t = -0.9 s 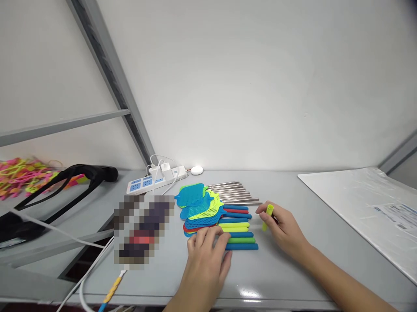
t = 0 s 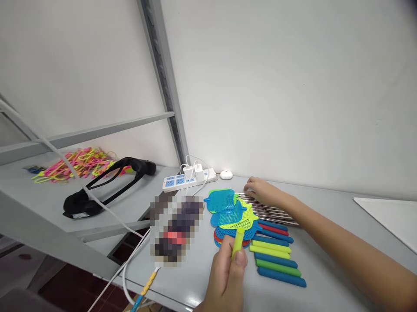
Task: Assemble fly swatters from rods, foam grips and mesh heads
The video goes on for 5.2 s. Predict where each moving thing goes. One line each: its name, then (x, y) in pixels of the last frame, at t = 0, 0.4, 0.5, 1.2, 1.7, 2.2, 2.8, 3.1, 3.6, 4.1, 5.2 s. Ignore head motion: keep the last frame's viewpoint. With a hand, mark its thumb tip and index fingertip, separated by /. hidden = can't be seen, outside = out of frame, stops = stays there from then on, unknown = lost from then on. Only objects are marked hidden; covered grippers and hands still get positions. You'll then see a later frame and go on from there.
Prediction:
yellow foam grip: (238, 243) (231, 241) (230, 239) (258, 260) (264, 263) (255, 274) (252, 281) (251, 282) (249, 286) (254, 282) (250, 254)
telescopic metal rod: hidden hidden (248, 191) (333, 242) (320, 235) (266, 247) hidden hidden hidden hidden (271, 245)
left hand: (240, 249)/(245, 263) (234, 242)/(240, 251) (234, 242)/(240, 245) (262, 267)/(268, 255) (264, 273)/(272, 262) (261, 267)/(263, 269) (239, 252)/(251, 250) (234, 253)/(244, 241) (237, 255)/(245, 244) (249, 263)/(259, 261) (251, 258)/(256, 251)

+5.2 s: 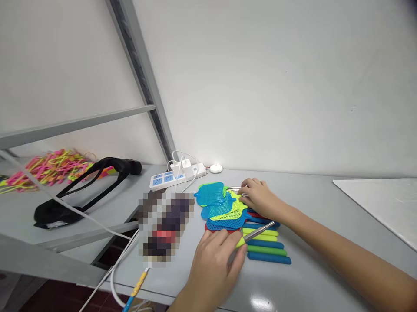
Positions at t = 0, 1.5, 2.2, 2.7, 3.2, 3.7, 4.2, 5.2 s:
yellow foam grip: (239, 243) (252, 237) hidden hidden hidden (236, 187) (239, 189) (246, 196)
telescopic metal rod: (259, 231) (271, 233) (284, 200) (284, 198) (277, 193) (263, 186) (265, 193) (272, 201)
yellow mesh swatter head: hidden (317, 222) (324, 222) (308, 215) (317, 215) (305, 206) (311, 216) (317, 216)
left hand: (240, 246)/(245, 239) (252, 244)/(260, 230) (271, 204)/(265, 203) (271, 207)/(264, 206) (263, 201)/(259, 201) (246, 187)/(250, 185) (243, 190)/(252, 191) (250, 198)/(258, 197)
right hand: (240, 197)/(238, 196) (302, 190)/(294, 195) (304, 192)/(294, 194) (307, 195)/(298, 191) (302, 192)/(292, 193) (304, 185)/(297, 187) (297, 194)/(295, 196) (301, 196)/(298, 197)

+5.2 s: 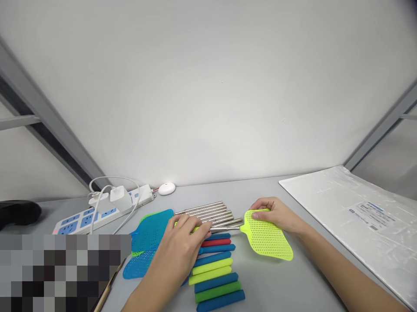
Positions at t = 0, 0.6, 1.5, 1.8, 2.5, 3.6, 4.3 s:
telescopic metal rod: (225, 229) (226, 232) (232, 238) (222, 227) (233, 234) (241, 218) (258, 223)
yellow mesh swatter head: (267, 235) (268, 236) (273, 242) (264, 223) (269, 205) (290, 185) (311, 191)
left hand: (201, 232)/(210, 228) (202, 234)/(211, 231) (210, 238)/(215, 241) (202, 233)/(207, 231) (223, 249)/(223, 251) (215, 241)/(211, 249) (221, 248)/(220, 249)
right hand: (252, 215)/(251, 214) (252, 217)/(251, 217) (251, 218)/(256, 219) (272, 186)/(259, 191) (248, 221)/(258, 237) (266, 196)/(263, 201) (240, 229)/(235, 235)

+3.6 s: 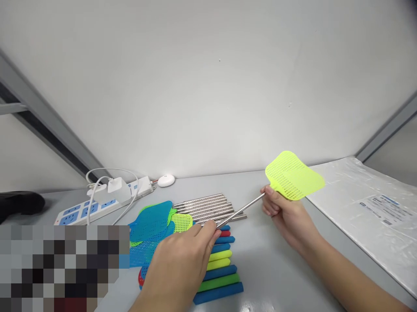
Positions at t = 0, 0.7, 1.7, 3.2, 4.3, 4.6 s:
yellow foam grip: hidden hidden hidden hidden (25, 241) (4, 244)
telescopic metal rod: (240, 211) (258, 217) (268, 187) (262, 192) (209, 198) (200, 198)
yellow mesh swatter head: (294, 176) (319, 182) (367, 146) (377, 154) (364, 165) (360, 161)
left hand: (212, 234)/(208, 242) (218, 241)/(217, 242) (191, 222)/(181, 231) (159, 203)/(148, 226) (148, 200)/(141, 222) (136, 201)/(132, 223)
right hand: (267, 187)/(264, 193) (238, 222)/(232, 228) (315, 160)/(315, 166) (281, 183)/(276, 187) (287, 174)/(282, 179) (301, 166)/(296, 171)

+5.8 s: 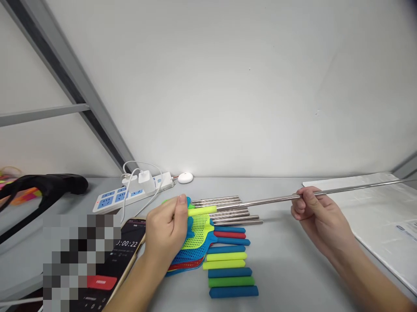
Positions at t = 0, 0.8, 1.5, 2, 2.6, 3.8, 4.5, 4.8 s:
yellow foam grip: (197, 211) (198, 210) (188, 208) (226, 227) (188, 205) (243, 237) (306, 254) (319, 255)
telescopic metal rod: (313, 193) (315, 209) (298, 203) (317, 212) (270, 201) (274, 232) (288, 202) (297, 212)
yellow mesh swatter head: hidden outside (405, 193) (408, 191) (373, 198) (337, 222) (275, 169) (285, 189)
left hand: (182, 199)/(179, 224) (183, 197)/(173, 220) (173, 194)/(169, 218) (215, 213)/(204, 236) (177, 194)/(166, 215) (249, 240)/(241, 244) (241, 239)/(245, 246) (239, 239)/(242, 247)
right hand: (306, 189)/(300, 194) (277, 209)/(272, 207) (285, 201)/(283, 203) (268, 218)/(268, 217) (330, 179)/(314, 190) (276, 210)/(251, 209) (285, 203)/(302, 226) (297, 215)/(309, 231)

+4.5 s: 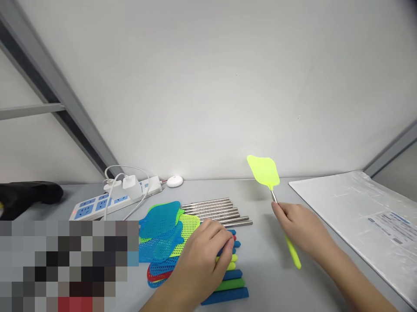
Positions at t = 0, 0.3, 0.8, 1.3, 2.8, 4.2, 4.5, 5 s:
blue foam grip: (226, 296) (226, 296) (226, 296) hidden hidden (231, 251) (254, 238) (255, 235)
yellow foam grip: (293, 251) (305, 251) (303, 250) hidden hidden (301, 240) stops
telescopic metal rod: (276, 202) (284, 212) (284, 215) hidden hidden (287, 217) stops
yellow mesh swatter head: (263, 171) (273, 190) (274, 194) stops
telescopic metal rod: hidden hidden hidden hidden (285, 217) (270, 229) (275, 207) (259, 207)
left hand: (230, 242)/(235, 249) (229, 242)/(232, 250) (235, 268)/(224, 273) (246, 296)/(233, 288) outside/(244, 302) (239, 252)/(242, 245) (230, 247)/(230, 226) (257, 221)/(260, 204)
right hand: (273, 204)/(288, 224) (284, 214)/(296, 229) (280, 211)/(294, 224) (207, 202)/(208, 206) (274, 216)/(262, 215) (244, 242)/(241, 247) (258, 222)/(260, 230) (248, 223)/(251, 233)

